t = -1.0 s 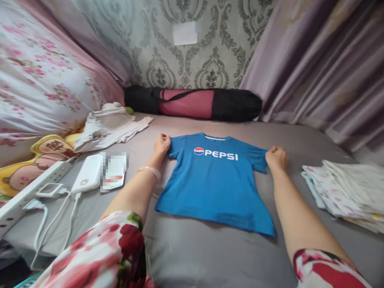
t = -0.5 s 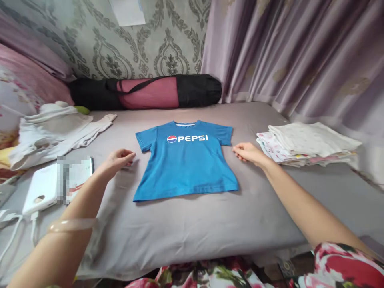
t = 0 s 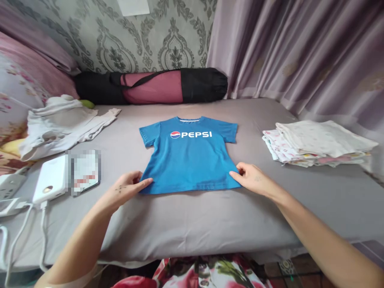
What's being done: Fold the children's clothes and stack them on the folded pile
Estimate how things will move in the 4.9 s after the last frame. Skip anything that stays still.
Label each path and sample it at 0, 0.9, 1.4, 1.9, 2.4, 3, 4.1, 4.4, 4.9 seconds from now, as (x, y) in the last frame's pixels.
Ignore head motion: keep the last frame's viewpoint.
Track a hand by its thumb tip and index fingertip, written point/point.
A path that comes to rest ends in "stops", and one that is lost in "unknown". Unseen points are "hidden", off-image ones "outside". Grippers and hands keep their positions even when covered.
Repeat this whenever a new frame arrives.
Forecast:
left hand: (155, 180)/(142, 187) (149, 168)/(145, 165) (158, 144)/(152, 143) (157, 147)/(155, 142) (192, 153)/(188, 145) (199, 166)/(192, 153) (199, 169)/(187, 154) (193, 170)/(180, 152) (189, 169)/(177, 152)
right hand: (230, 173)/(240, 177) (232, 165)/(233, 170) (233, 140)/(226, 138) (236, 139)/(229, 137) (198, 156)/(196, 145) (197, 129)/(199, 123) (181, 125)/(185, 120) (176, 131)/(179, 124) (168, 124)/(172, 118)

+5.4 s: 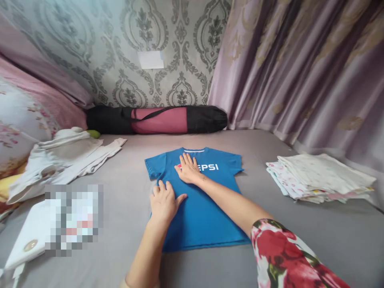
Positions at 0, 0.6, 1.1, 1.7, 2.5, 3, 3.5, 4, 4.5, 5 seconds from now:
blue Pepsi children's T-shirt: (197, 196) (200, 195) (198, 193) (201, 194) (205, 196) (203, 197) (210, 195) (204, 195) (201, 196) (202, 196)
left hand: (183, 194)/(168, 185) (184, 194)/(169, 188) (185, 196)/(172, 192) (178, 233)/(176, 208) (222, 183)/(221, 183) (243, 168)/(238, 164) unknown
right hand: (176, 166)/(181, 156) (208, 155)/(210, 149) (216, 196)/(211, 180) (246, 228)/(236, 207) (241, 197)/(244, 205) (243, 212)/(247, 217) (245, 221)/(247, 223) (247, 226)/(241, 222) (251, 236)/(238, 234) (250, 235)/(241, 236)

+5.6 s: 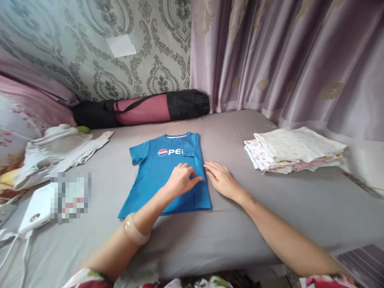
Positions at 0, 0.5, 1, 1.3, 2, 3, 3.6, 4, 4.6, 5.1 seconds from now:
left hand: (201, 178)/(194, 177) (196, 187)/(195, 189) (205, 194)/(204, 180) (205, 195)/(204, 180) (185, 179)/(183, 170) stops
right hand: (208, 172)/(202, 165) (201, 172)/(198, 161) (192, 150)/(193, 144) (188, 140)/(192, 135) (185, 142)/(190, 135) (184, 141)/(183, 140) (192, 144)/(189, 146) (191, 145)/(190, 148) (185, 142)/(192, 135) (186, 138)/(193, 133)

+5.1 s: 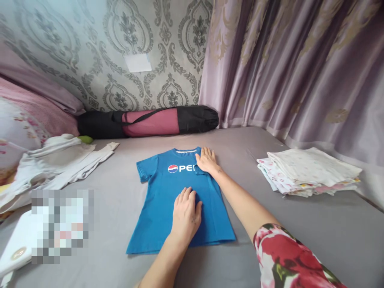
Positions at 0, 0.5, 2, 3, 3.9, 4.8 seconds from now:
left hand: (197, 201)/(197, 193) (197, 201)/(197, 193) (185, 194)/(183, 187) (181, 192)/(179, 186) (174, 189)/(173, 187) (149, 192)/(148, 192)
right hand: (197, 154)/(203, 149) (199, 153)/(204, 149) (203, 180)/(206, 167) (200, 222)/(198, 197) (197, 159)/(203, 151) (170, 159)/(169, 156)

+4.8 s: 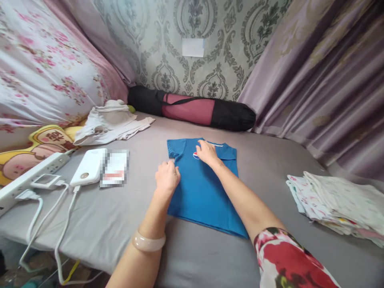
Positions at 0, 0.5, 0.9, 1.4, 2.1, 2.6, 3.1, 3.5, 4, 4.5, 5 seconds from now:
left hand: (177, 168)/(174, 168) (174, 169)/(171, 171) (178, 171)/(175, 174) (190, 175)/(189, 176) (194, 182)/(193, 181) (200, 180)/(194, 185) (184, 177)/(184, 174) (181, 177)/(183, 174) (182, 172)/(184, 171) (187, 174)/(190, 175) (179, 165)/(182, 166)
right hand: (198, 146)/(197, 143) (166, 152)/(170, 145) (174, 148)/(174, 147) (200, 150)/(200, 144) (210, 149)/(210, 142) (207, 153)/(212, 141) (194, 152)/(195, 146) (188, 145)/(193, 140) (191, 141)/(195, 137) (192, 144)/(196, 139) (185, 157)/(191, 149)

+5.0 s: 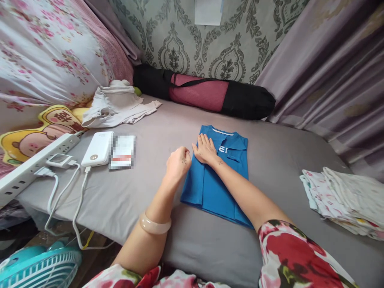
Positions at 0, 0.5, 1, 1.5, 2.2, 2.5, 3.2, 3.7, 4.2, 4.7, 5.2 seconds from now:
left hand: (187, 153)/(189, 154) (181, 148)/(184, 149) (183, 149)/(185, 149) (185, 150)/(187, 151) (202, 166)/(209, 162) (203, 168)/(207, 166) stops
right hand: (193, 145)/(199, 137) (186, 160)/(190, 148) (184, 165)/(190, 152) (179, 182)/(182, 163) (224, 138)/(226, 138) (223, 138)/(223, 137) (206, 142)/(201, 141) (203, 132)/(206, 126) (198, 134)/(203, 129) (196, 133)/(200, 128) (200, 138)/(203, 131)

